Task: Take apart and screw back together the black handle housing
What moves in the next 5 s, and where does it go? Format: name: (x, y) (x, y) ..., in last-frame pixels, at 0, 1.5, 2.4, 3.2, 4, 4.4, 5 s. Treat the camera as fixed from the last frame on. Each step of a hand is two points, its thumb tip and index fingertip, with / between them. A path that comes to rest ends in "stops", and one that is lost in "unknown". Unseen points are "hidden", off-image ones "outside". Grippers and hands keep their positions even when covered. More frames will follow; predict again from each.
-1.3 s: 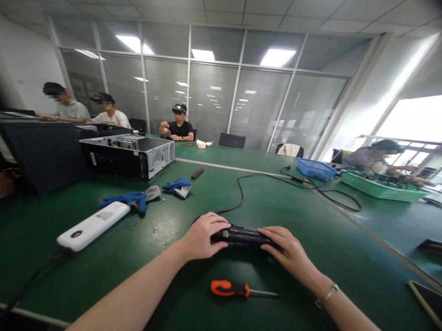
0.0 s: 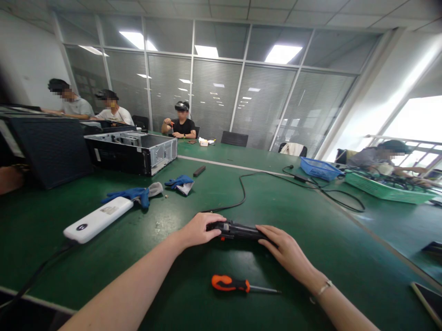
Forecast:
orange-handled screwdriver: (241, 285) (241, 285) (255, 227) (246, 243) (247, 238) stops
black corded electric screwdriver body: (247, 234) (247, 234) (242, 236) (262, 240) (260, 240) stops
left hand: (219, 232)/(229, 221) (219, 232)/(225, 221) (221, 240)/(227, 227) (228, 245)/(232, 230) stops
right hand: (262, 240)/(255, 227) (260, 239)/(255, 230) (249, 237)/(257, 213) (249, 251)/(244, 237) (251, 250)/(253, 231) (252, 248)/(254, 231) (253, 247)/(256, 230)

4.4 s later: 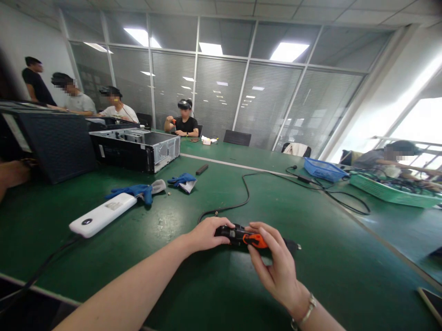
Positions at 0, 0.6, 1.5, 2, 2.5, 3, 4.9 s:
orange-handled screwdriver: (252, 239) (254, 239) (273, 224) (267, 222) (260, 220) (258, 211) (232, 241)
black handle housing half: (239, 232) (241, 232) (248, 240) (250, 244) (250, 244) (249, 243) (270, 250)
black corded electric screwdriver body: (264, 240) (262, 241) (257, 245) (259, 249) (257, 250) (256, 249) (274, 255)
left hand: (231, 244)/(235, 229) (231, 244)/(235, 229) (232, 252)/(237, 235) (234, 254)/(242, 237) (234, 254)/(243, 236) (234, 255)/(242, 236) (232, 252)/(242, 241)
right hand: (256, 248)/(259, 231) (257, 247)/(262, 230) (272, 233)/(295, 215) (267, 231)/(284, 209) (257, 226)/(269, 204) (252, 215)/(263, 195) (234, 248)/(228, 233)

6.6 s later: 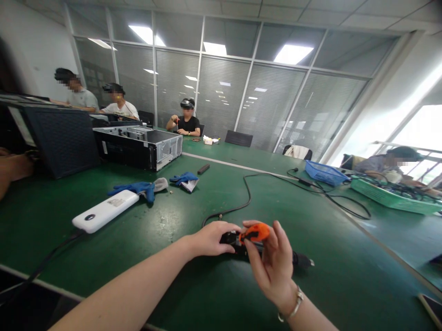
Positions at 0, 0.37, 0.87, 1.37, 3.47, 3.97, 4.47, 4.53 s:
orange-handled screwdriver: (251, 234) (226, 282) (241, 286) stops
black handle housing half: (242, 246) (256, 245) (251, 243) (252, 241) (366, 241) stops
black corded electric screwdriver body: (262, 252) (265, 249) (263, 247) (268, 247) (373, 253) (370, 250) stops
left hand: (236, 256)/(243, 238) (235, 255)/(245, 235) (236, 254)/(245, 233) (235, 250)/(244, 231) (228, 240)/(231, 236) stops
right hand: (250, 247)/(271, 226) (239, 290)/(219, 275) (271, 258)/(263, 241) (275, 257)/(266, 240) (384, 252)/(394, 254) (371, 253)/(378, 261) (374, 252)/(379, 259) (375, 251)/(379, 258)

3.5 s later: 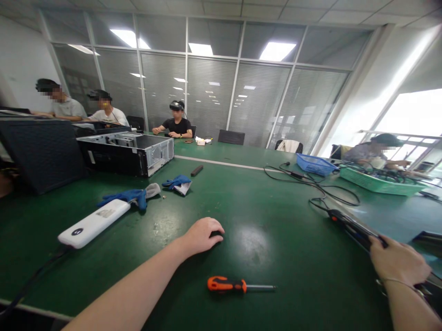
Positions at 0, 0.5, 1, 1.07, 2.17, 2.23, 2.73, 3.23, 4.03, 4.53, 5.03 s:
black handle housing half: (355, 227) (352, 226) (352, 226) (352, 225) (262, 222) (252, 228) (245, 248) (244, 245) (243, 242) (242, 230) (238, 226)
black corded electric screwdriver body: (362, 238) (358, 236) (359, 236) (358, 235) (373, 250) (373, 250) (373, 250) (331, 229) (245, 232) stops
left hand: (223, 240)/(226, 236) (222, 241)/(226, 237) (223, 241)/(225, 238) (223, 241)/(225, 238) (225, 241)/(229, 220) (225, 243)/(228, 218) (226, 258)/(228, 239) unknown
right hand: (371, 236)/(381, 237) (360, 238)/(367, 246) (363, 238)/(367, 243) (363, 237)/(368, 242) (277, 233)/(273, 224) (267, 237)/(261, 227) (307, 224)/(314, 214) (333, 234)/(340, 242) (262, 229)/(254, 224) (261, 238)/(255, 224) (260, 236)/(255, 223)

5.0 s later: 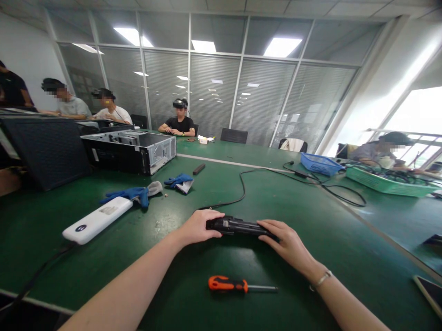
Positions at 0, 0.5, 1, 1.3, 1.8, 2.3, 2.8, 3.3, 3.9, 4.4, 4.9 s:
orange-handled screwdriver: (238, 285) (238, 285) (238, 285) (238, 285) (238, 285) (238, 285) (238, 285) (238, 285) (238, 285) (221, 279) (257, 237)
black corded electric screwdriver body: (249, 230) (247, 229) (246, 229) (246, 230) (246, 230) (247, 231) (247, 228) (247, 232) (246, 236) (251, 237) (254, 239)
left hand: (222, 238)/(227, 217) (218, 238)/(223, 220) (220, 235)/(224, 219) (221, 235)/(224, 220) (222, 235)/(223, 221) (222, 236)/(223, 221) (222, 234)/(224, 220) (222, 234)/(231, 219) (223, 234)/(230, 220) (225, 239)/(233, 223) (230, 242)/(239, 227)
right hand: (263, 236)/(257, 223) (259, 236)/(253, 222) (259, 235)/(253, 223) (258, 236)/(253, 225) (260, 239)/(255, 224) (268, 239)/(263, 225) (268, 234)/(263, 223) (267, 236)/(264, 224) (264, 230)/(262, 232) (224, 301)/(221, 281) (255, 243)/(266, 225)

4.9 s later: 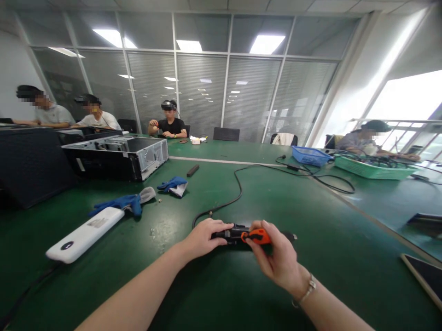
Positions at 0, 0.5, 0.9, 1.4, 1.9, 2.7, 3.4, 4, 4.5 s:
orange-handled screwdriver: (253, 236) (241, 242) (246, 239) (247, 239) (245, 242) (263, 226) (257, 219) (253, 219) (253, 225)
black handle housing half: (238, 232) (234, 232) (232, 233) (234, 232) (235, 232) (241, 234) (245, 241) stops
black corded electric screwdriver body: (249, 241) (266, 233) (265, 235) (259, 240) (257, 240) (250, 239) (253, 245) stops
left hand: (228, 243)/(235, 227) (228, 241)/(236, 226) (229, 244)/(236, 228) (226, 244)/(230, 219) (227, 244)/(230, 224) (227, 246)/(231, 225) (232, 251)/(240, 232) stops
right hand: (252, 243)/(260, 224) (246, 251)/(236, 239) (250, 248)/(251, 232) (250, 250)/(249, 231) (246, 248)/(247, 231) (259, 233)/(279, 214) (252, 223)/(264, 200) (254, 228)/(259, 203) (252, 230)/(256, 211)

